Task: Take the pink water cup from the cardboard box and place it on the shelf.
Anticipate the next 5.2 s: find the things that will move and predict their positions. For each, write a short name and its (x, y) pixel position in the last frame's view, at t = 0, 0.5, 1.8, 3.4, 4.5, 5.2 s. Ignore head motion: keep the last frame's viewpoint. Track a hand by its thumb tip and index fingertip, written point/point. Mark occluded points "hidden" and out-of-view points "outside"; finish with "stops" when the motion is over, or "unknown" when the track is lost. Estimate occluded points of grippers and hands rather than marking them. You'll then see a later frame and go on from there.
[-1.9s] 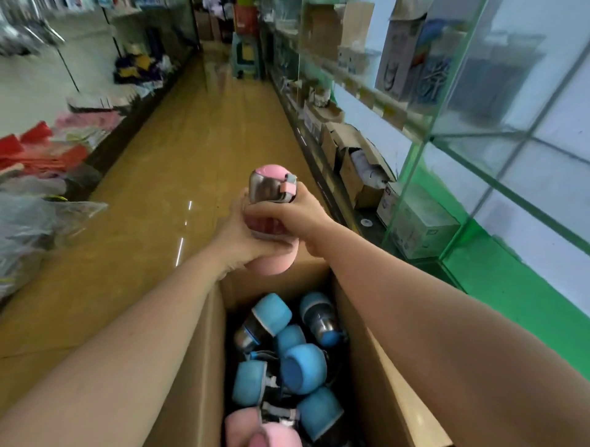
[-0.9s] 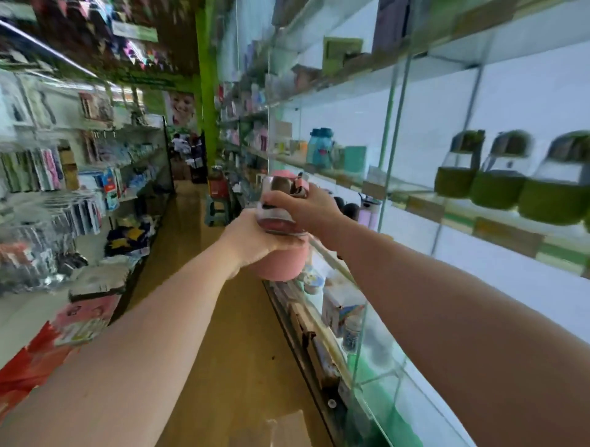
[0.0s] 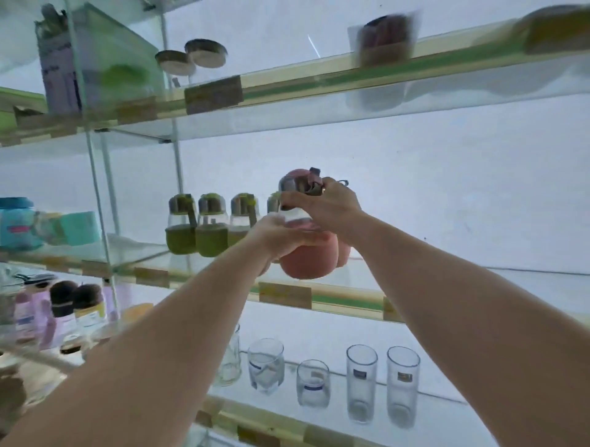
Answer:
pink water cup with steel lid: (307, 226) (383, 233) (377, 233) stops
left hand: (332, 235)/(316, 227) (397, 239)/(361, 223) (207, 305)/(199, 298) outside outside outside
right hand: (278, 194)/(302, 196) (363, 209)/(382, 208) (182, 275)/(194, 271) outside outside outside

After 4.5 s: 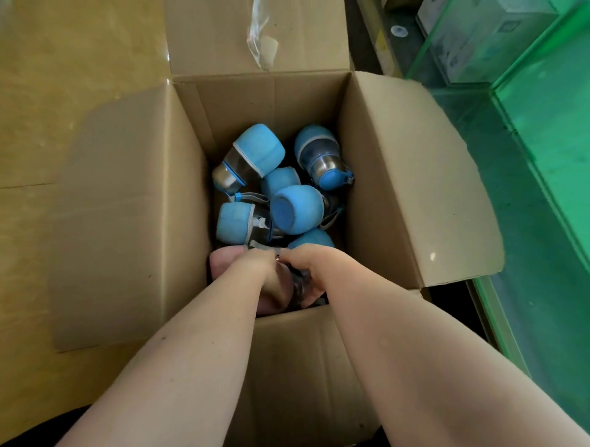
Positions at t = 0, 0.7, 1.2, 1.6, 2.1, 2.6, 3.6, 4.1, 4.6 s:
pink water cup with steel lid: (281, 289) (243, 213) outside hidden hidden hidden hidden hidden hidden
left hand: (285, 293)/(272, 269) (263, 216)/(224, 185) outside unknown
right hand: (281, 257)/(286, 268) (250, 163)/(245, 204) outside unknown

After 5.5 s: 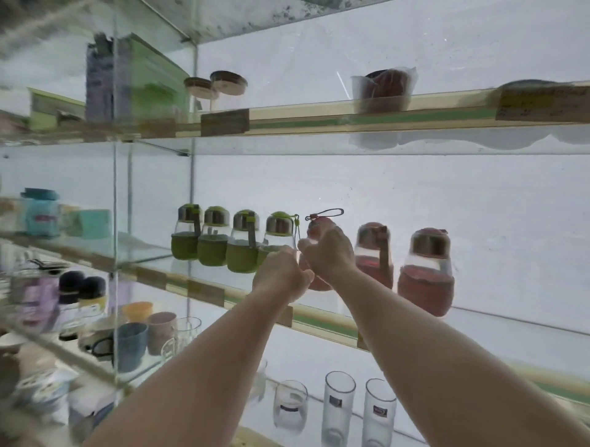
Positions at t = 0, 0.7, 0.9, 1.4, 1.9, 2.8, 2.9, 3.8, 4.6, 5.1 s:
left hand: (311, 266)/(296, 254) (114, 358)/(97, 337) (76, 395)/(60, 374) outside outside outside outside outside outside outside
right hand: (302, 238)/(308, 232) (143, 330)/(153, 318) (114, 366)/(123, 353) outside outside outside outside outside outside outside

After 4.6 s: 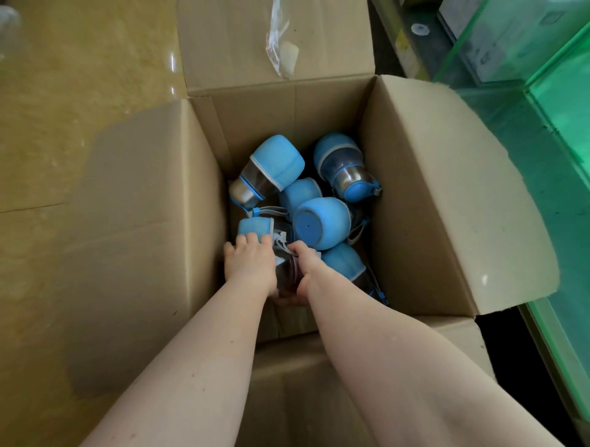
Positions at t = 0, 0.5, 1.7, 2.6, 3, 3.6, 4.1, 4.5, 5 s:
pink water cup with steel lid: (278, 268) (274, 220) hidden hidden hidden hidden hidden hidden hidden
left hand: (276, 287)/(264, 237) (298, 235)/(246, 166) unknown
right hand: (279, 246)/(277, 259) (264, 170)/(281, 189) unknown

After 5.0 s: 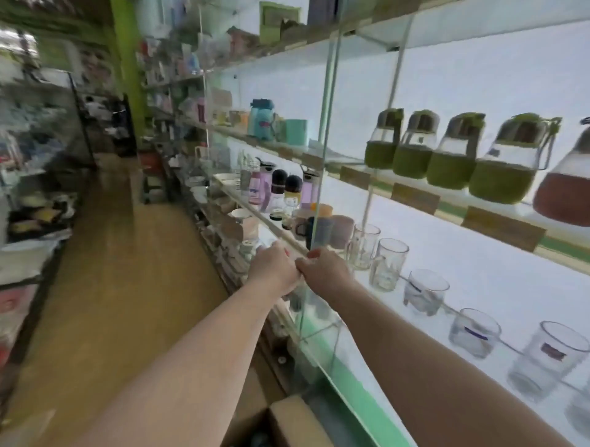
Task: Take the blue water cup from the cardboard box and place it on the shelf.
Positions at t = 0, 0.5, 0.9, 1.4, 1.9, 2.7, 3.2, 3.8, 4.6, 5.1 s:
blue water cup with steel lid: hidden outside outside outside outside outside outside outside (237, 441) (224, 343)
left hand: (296, 261)/(285, 252) (265, 379)/(251, 379) (240, 431)/(232, 428) outside outside outside outside outside (251, 446)/(230, 426) (243, 352)/(217, 331)
right hand: (298, 256)/(304, 254) (260, 373)/(262, 370) (261, 420)/(261, 422) outside outside outside outside outside (224, 437)/(234, 413) (208, 340)/(221, 320)

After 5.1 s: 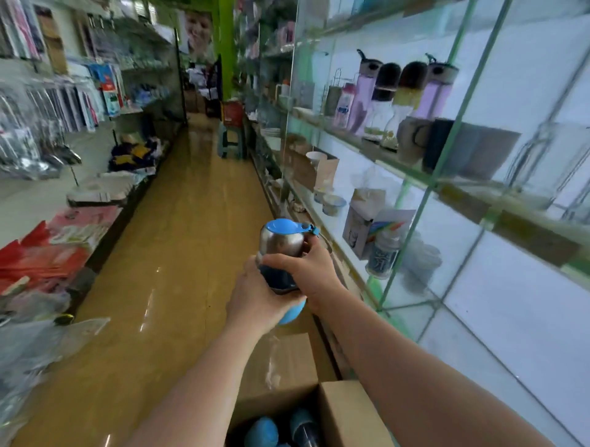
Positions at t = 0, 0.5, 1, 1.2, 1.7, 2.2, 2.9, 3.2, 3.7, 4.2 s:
blue water cup with steel lid: (283, 270) outside outside outside outside outside outside outside outside outside
left hand: (311, 292)/(274, 257) outside unknown
right hand: (260, 258)/(282, 237) outside unknown

